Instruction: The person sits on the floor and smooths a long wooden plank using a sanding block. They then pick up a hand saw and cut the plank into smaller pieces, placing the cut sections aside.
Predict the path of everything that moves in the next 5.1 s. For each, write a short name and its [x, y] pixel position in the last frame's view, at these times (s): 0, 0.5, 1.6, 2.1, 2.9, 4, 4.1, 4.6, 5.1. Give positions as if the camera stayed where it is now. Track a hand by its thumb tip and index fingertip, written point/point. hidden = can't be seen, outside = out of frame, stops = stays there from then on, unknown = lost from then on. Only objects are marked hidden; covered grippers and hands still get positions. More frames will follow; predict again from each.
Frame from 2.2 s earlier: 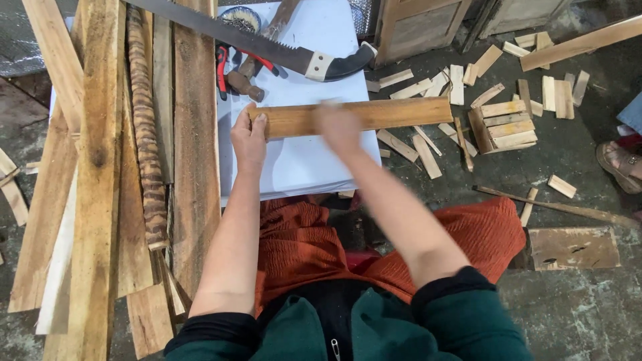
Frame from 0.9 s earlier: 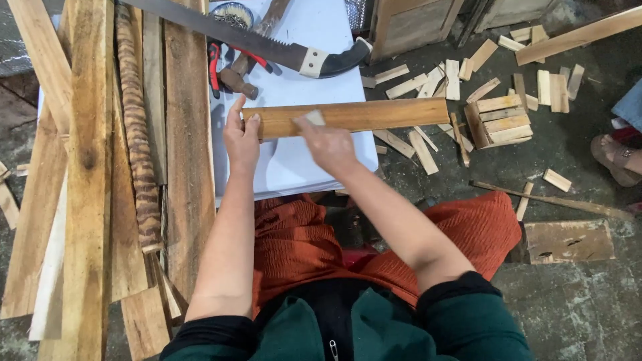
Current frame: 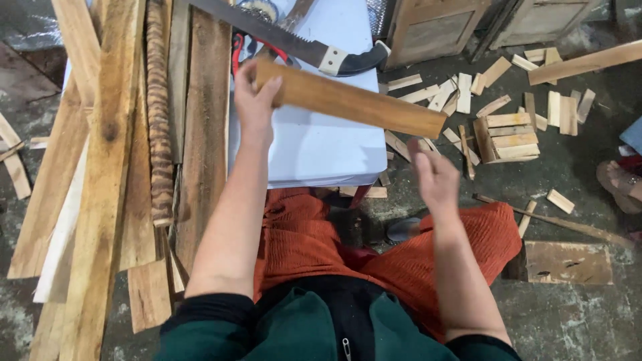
golden-brown wooden plank: [349, 101] [482, 89] [524, 227] [546, 234] [531, 195] [334, 140] [339, 142] [339, 142] [346, 149]
piece of sandpaper: [421, 146] [446, 167] [551, 235] [561, 245] [524, 216] [347, 150] [359, 123] [335, 122] [335, 122]
left hand: [276, 84]/[258, 62] [491, 66]/[488, 41] [314, 131]/[265, 114] [420, 169]/[405, 131] [350, 116]/[407, 108] [221, 121]/[289, 92] [227, 124]/[290, 97] [381, 148]/[432, 157] [369, 192]/[376, 173]
right hand: [420, 158]/[416, 152] [454, 162]/[448, 155] [593, 225]/[553, 250] [590, 250]/[564, 256] [534, 212]/[527, 201] [352, 131]/[356, 130] [361, 119]/[358, 117] [390, 203]/[410, 147] [414, 167]/[444, 120]

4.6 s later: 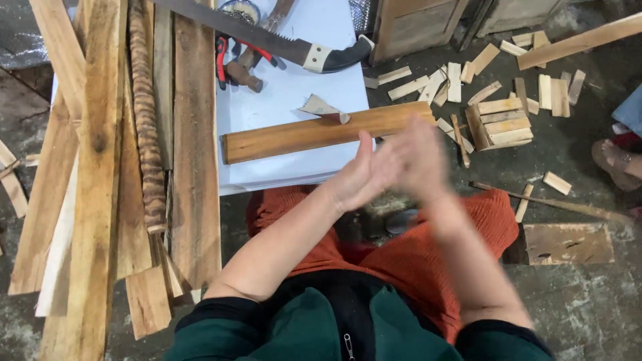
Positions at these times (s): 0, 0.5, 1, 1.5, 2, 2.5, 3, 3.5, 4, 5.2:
piece of sandpaper: [325, 108] [325, 108] [303, 115] [355, 116] [316, 122] [330, 126] [421, 99] [361, 107] [394, 96] [386, 99]
left hand: [371, 134]/[422, 141] [364, 181]/[370, 162] [309, 174]/[297, 145] [303, 156]/[293, 131] [303, 154]/[294, 127] stops
right hand: [385, 191]/[402, 134] [404, 151]/[432, 103] [305, 123]/[310, 120] [360, 127]/[358, 125] [323, 131]/[319, 128] [350, 129]/[344, 125] [417, 114]/[415, 117] [372, 110]/[372, 116] [357, 131]/[379, 93] [382, 109]/[391, 114]

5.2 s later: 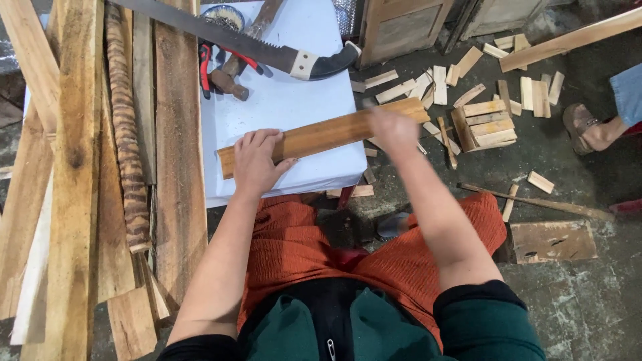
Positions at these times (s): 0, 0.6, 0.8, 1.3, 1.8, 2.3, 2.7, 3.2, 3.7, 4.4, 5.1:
golden-brown wooden plank: [323, 135] [327, 136] [327, 136] [326, 136] [321, 138] [327, 134] [329, 131] [329, 134] [330, 145] stops
piece of sandpaper: [373, 107] [403, 103] [415, 101] [298, 131] [488, 124] [444, 121] [309, 134] [377, 107] [389, 135] [389, 143] [400, 130]
left hand: [292, 163]/[281, 137] [296, 162]/[283, 136] [295, 162]/[283, 137] [294, 162]/[281, 137] [293, 161]/[274, 131] [294, 151]/[286, 126] [288, 140]/[286, 128] [296, 152]/[287, 130] [292, 158]/[290, 148] [301, 170]/[288, 146] [300, 169]/[287, 146]
right hand: [370, 116]/[378, 121] [378, 112]/[392, 94] [394, 113]/[400, 98] [298, 140]/[296, 127] [471, 128]/[474, 120] [428, 121]/[423, 108] [326, 134]/[307, 119] [373, 114]/[363, 99] [385, 149]/[373, 132] [389, 159]/[375, 140] [394, 138]/[382, 131]

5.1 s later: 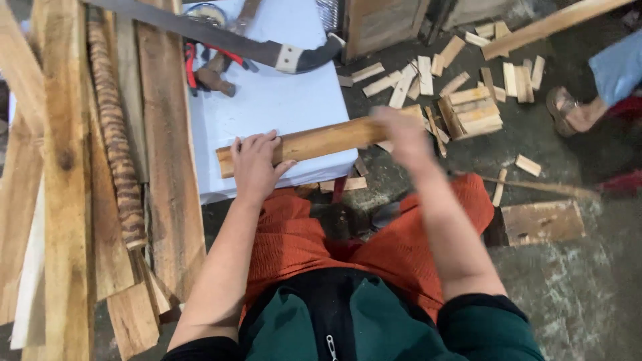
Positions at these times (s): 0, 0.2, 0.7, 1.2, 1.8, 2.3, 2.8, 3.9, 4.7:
golden-brown wooden plank: [321, 140] [324, 140] [322, 137] [319, 141] [327, 141] [326, 140] [338, 152] [300, 144] [290, 134]
piece of sandpaper: [389, 117] [416, 89] [238, 123] [244, 112] stops
hand saw with black handle: [225, 41] [225, 41] [225, 41] [225, 41] [225, 41] [225, 41] [225, 41] [209, 38] [466, 106]
left hand: [292, 162]/[278, 138] [292, 162]/[278, 138] [290, 160]/[273, 138] [286, 156]/[273, 135] [358, 220]/[359, 211] [316, 193]/[317, 187] [281, 164]/[292, 163] [301, 142]/[278, 124] [306, 146]/[270, 118]
right hand: [384, 126]/[372, 119] [412, 104]/[406, 97] [253, 129]/[247, 96] [449, 137]/[458, 126] [433, 136]/[431, 125] [432, 140]/[442, 125] [438, 176]/[463, 130] [325, 72]/[302, 47] [456, 231]/[459, 223]

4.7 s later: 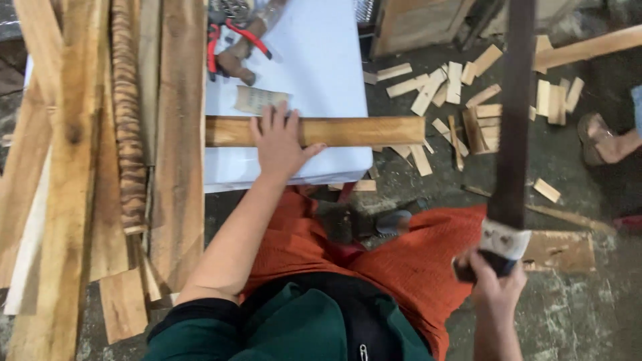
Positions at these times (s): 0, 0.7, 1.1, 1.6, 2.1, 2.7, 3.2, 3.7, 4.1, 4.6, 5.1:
golden-brown wooden plank: [313, 131] [307, 131] [306, 128] [303, 132] [298, 131] [297, 129] [300, 130] stops
hand saw with black handle: [514, 130] [439, 195] [435, 194] [450, 157] [431, 176] [426, 182] [422, 186] [421, 184] [421, 182] [420, 130] [420, 178]
left hand: [328, 145]/[295, 112] [410, 118]/[399, 119] [400, 119]/[394, 117] [400, 120]/[391, 116] [389, 115]/[384, 112] [388, 110]/[381, 103] [382, 108]/[372, 102] [383, 106]/[372, 107] stops
right hand: [474, 256]/[478, 248] [436, 298]/[449, 278] [429, 299]/[441, 279] [424, 254]/[439, 239] [421, 278]/[434, 258] [421, 280]/[431, 262] [420, 284]/[432, 265] [417, 283]/[431, 265] [418, 283]/[432, 264] [406, 223]/[419, 205] [413, 275]/[428, 255]

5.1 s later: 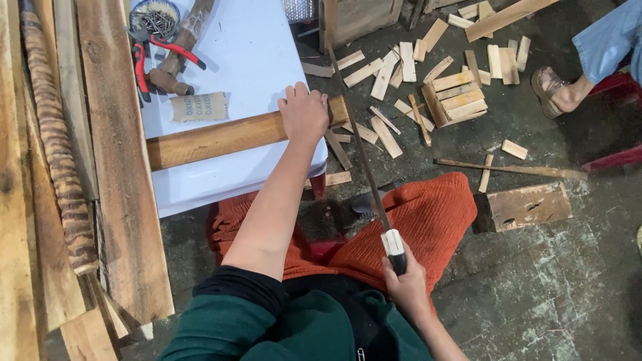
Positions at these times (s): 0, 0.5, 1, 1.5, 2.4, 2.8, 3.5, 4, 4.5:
hand saw with black handle: [365, 162] [362, 148] [345, 98] [373, 179] [365, 165] [352, 126] [346, 110] [358, 148] [366, 177]
right hand: [381, 259]/[394, 237] [376, 241]/[388, 221] [360, 192]/[372, 173] [384, 284]/[401, 261] [385, 260]/[391, 239] [369, 223]/[376, 195] [358, 202]/[371, 181] [371, 241]/[384, 219] [381, 273]/[387, 258]

